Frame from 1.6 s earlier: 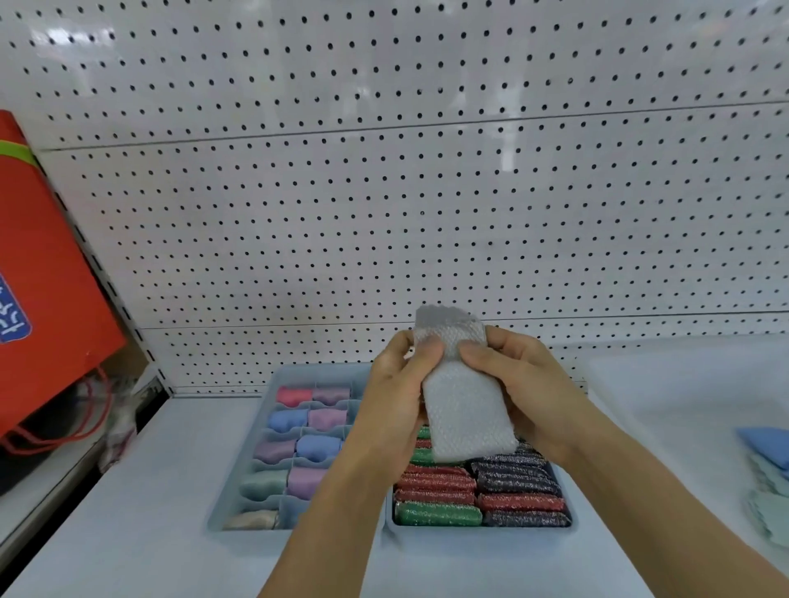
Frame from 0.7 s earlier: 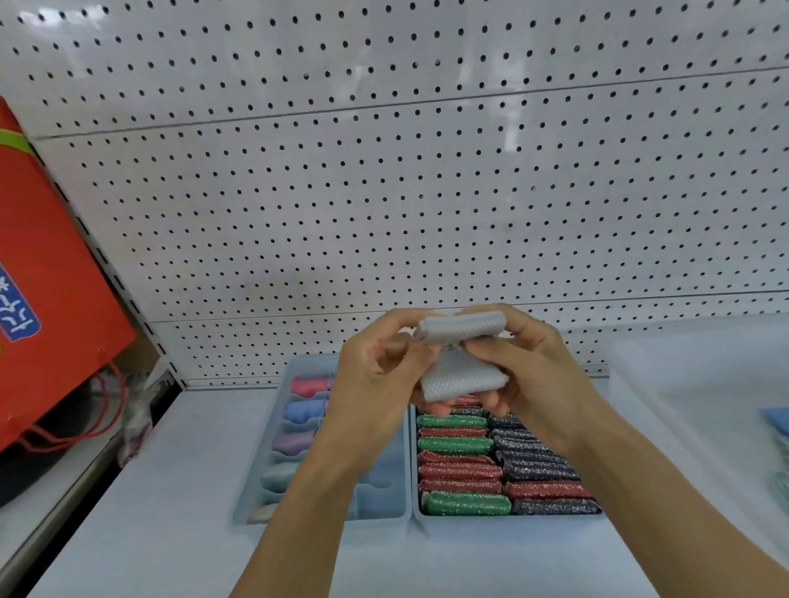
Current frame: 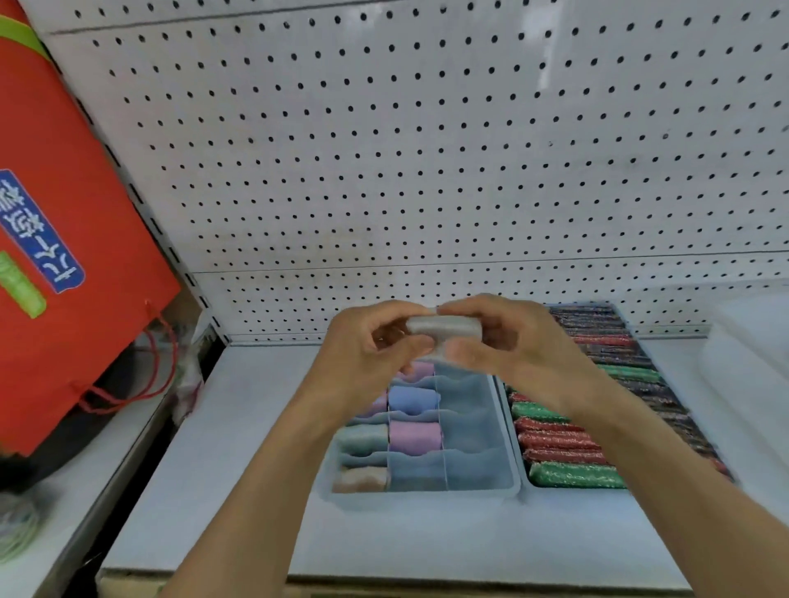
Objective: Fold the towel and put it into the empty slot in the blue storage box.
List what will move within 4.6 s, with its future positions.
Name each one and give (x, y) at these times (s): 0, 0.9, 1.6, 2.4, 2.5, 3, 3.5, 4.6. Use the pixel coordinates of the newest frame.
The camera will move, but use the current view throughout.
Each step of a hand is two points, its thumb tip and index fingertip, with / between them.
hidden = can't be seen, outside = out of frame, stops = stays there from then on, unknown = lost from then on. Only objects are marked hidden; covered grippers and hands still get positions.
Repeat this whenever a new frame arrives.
gray towel: (444, 335) (411, 482) (425, 470) stops
pale green towel: outside outside outside outside outside outside outside (688, 299)
left hand: (425, 340)/(435, 323) (338, 439)/(357, 397) (379, 421)/(361, 381) outside outside outside outside (710, 213)/(685, 196)
right hand: (445, 343)/(441, 325) (413, 462)/(412, 453) (447, 440)/(440, 433) outside outside outside outside (701, 217)/(704, 185)

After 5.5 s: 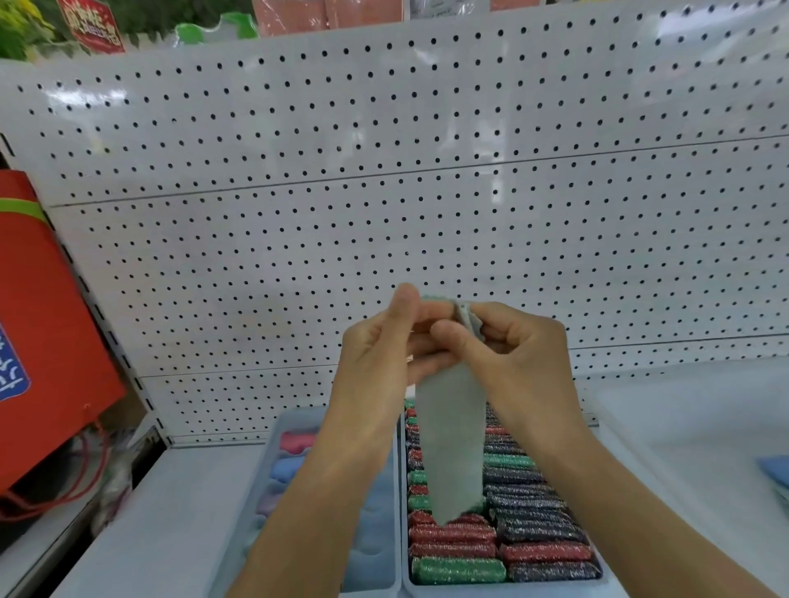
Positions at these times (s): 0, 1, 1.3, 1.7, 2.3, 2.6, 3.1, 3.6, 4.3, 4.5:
pale green towel: (450, 413) (463, 381) (446, 346) (453, 357) (451, 360) (452, 363) (478, 383) (416, 347) (325, 399) (321, 397)
left hand: (419, 289)/(457, 312) (446, 311)/(463, 304) (432, 297)/(439, 285) (423, 269)/(425, 301) (440, 351)/(444, 352) (431, 337)/(446, 355) (404, 388)/(436, 326) (413, 353)/(423, 361) (313, 406)/(325, 372) (307, 409)/(314, 390)
right hand: (439, 320)/(430, 317) (473, 370)/(457, 363) (480, 356)/(465, 392) (448, 372)/(435, 352) (459, 349)/(445, 349) (452, 349)/(436, 341) (474, 360)/(472, 364) (431, 365)/(424, 355) (360, 390)/(346, 405) (314, 417)/(316, 378)

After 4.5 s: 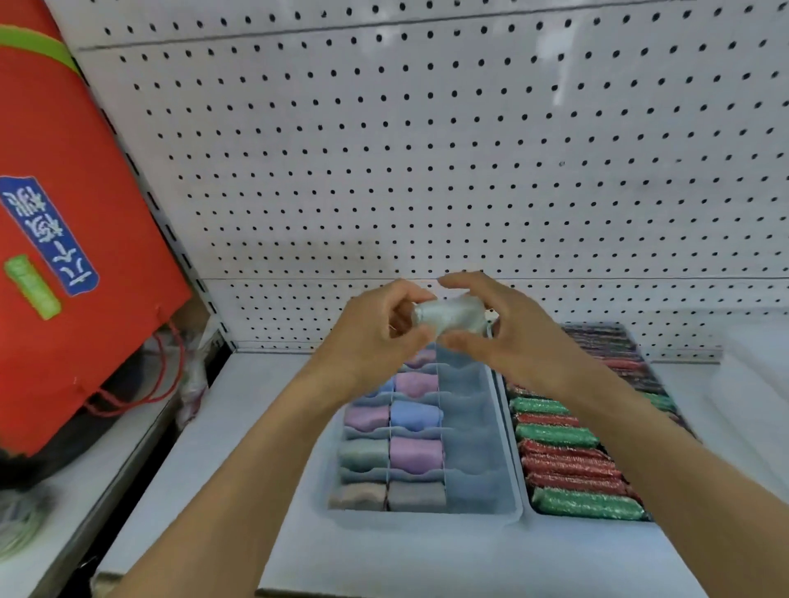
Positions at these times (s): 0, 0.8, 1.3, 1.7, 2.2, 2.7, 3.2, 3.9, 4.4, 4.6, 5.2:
pale green towel: (449, 317) (443, 352) (442, 353) (444, 355) stops
left hand: (427, 328)/(435, 307) (418, 344)/(415, 349) (415, 345)/(422, 343) (413, 347)/(423, 344) (429, 350)/(428, 339) (667, 355)/(652, 332) outside outside outside outside (624, 307)/(625, 308)
right hand: (438, 338)/(436, 294) (466, 343)/(455, 339) (460, 346)/(451, 347) (462, 346)/(457, 353) (455, 349)/(450, 333) (732, 367)/(715, 344) outside outside outside outside (721, 434)/(693, 364)

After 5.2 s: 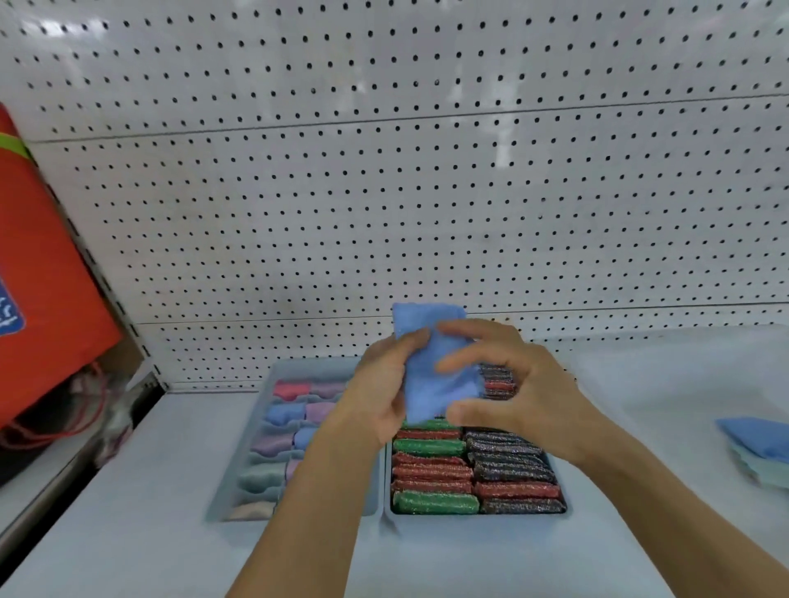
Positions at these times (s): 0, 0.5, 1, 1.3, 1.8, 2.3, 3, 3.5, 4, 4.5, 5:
blue towel: (436, 361) (453, 370) (459, 380) (447, 358) (397, 356) (348, 359) (348, 400) (351, 410) stops
left hand: (426, 329)/(441, 332) (431, 341)/(441, 328) (441, 357)/(454, 369) (425, 343)/(436, 336) (387, 364)/(392, 343) (337, 370)/(348, 357) (327, 413)/(337, 397) (327, 411)/(334, 398) (341, 408)/(345, 389) (489, 408)/(490, 382) (702, 437)/(690, 422)
right hand: (448, 412)/(437, 364) (453, 335)/(445, 327) (480, 358)/(455, 363) (455, 337)/(446, 329) (435, 364)/(407, 369) (355, 374)/(356, 361) (359, 395)/(358, 388) (367, 404)/(361, 402) (358, 400)/(355, 383) (524, 412)/(519, 396) (770, 494)/(761, 478)

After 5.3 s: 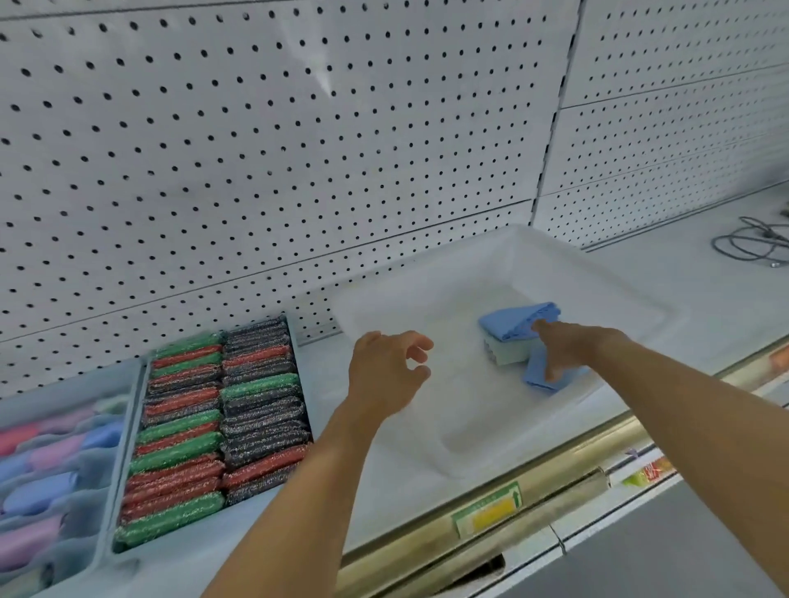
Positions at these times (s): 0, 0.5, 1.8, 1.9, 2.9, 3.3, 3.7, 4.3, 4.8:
blue towel: (549, 372) (489, 330) (129, 413) (130, 403) (62, 416) (3, 421) outside (97, 455) (112, 470)
left hand: (426, 364)/(430, 343) (409, 315)/(428, 345) (75, 398)/(91, 384) (59, 389)/(77, 384) (3, 404)/(14, 399) outside outside (40, 487)/(57, 476) (37, 488)/(49, 492)
right hand: (552, 379)/(542, 334) (485, 316)/(499, 316) (80, 395)/(72, 405) (89, 387)/(90, 390) (20, 391)/(17, 383) (42, 422)/outside outside (96, 464)/(89, 448) (111, 455)/(107, 445)

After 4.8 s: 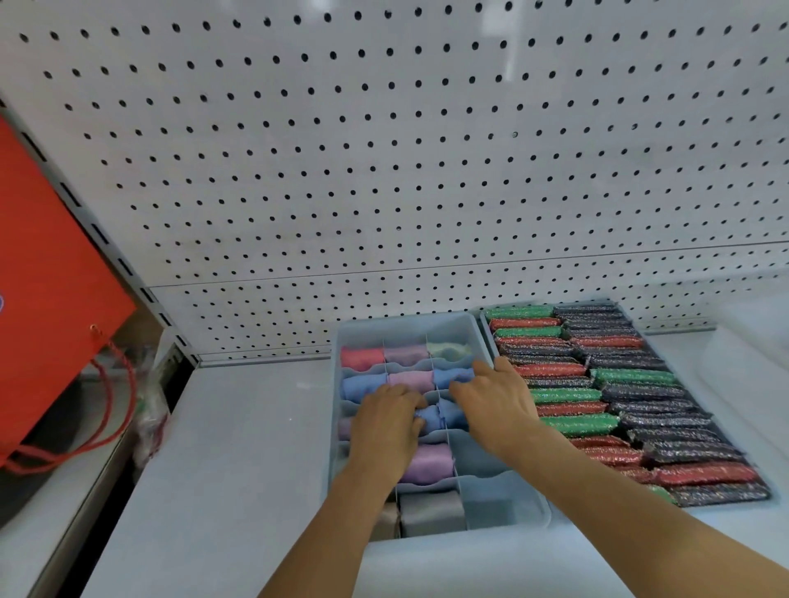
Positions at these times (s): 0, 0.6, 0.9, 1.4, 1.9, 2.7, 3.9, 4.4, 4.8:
left hand: (414, 412)/(422, 419) (425, 411)/(429, 412) (431, 407)/(434, 399) (637, 393)/(611, 361) outside outside (780, 318)/(743, 332) (662, 303)/(669, 304) (658, 321)/(695, 319)
right hand: (473, 402)/(458, 390) (470, 401)/(455, 397) (461, 409)/(452, 399) (666, 409)/(651, 389) outside outside outside outside outside

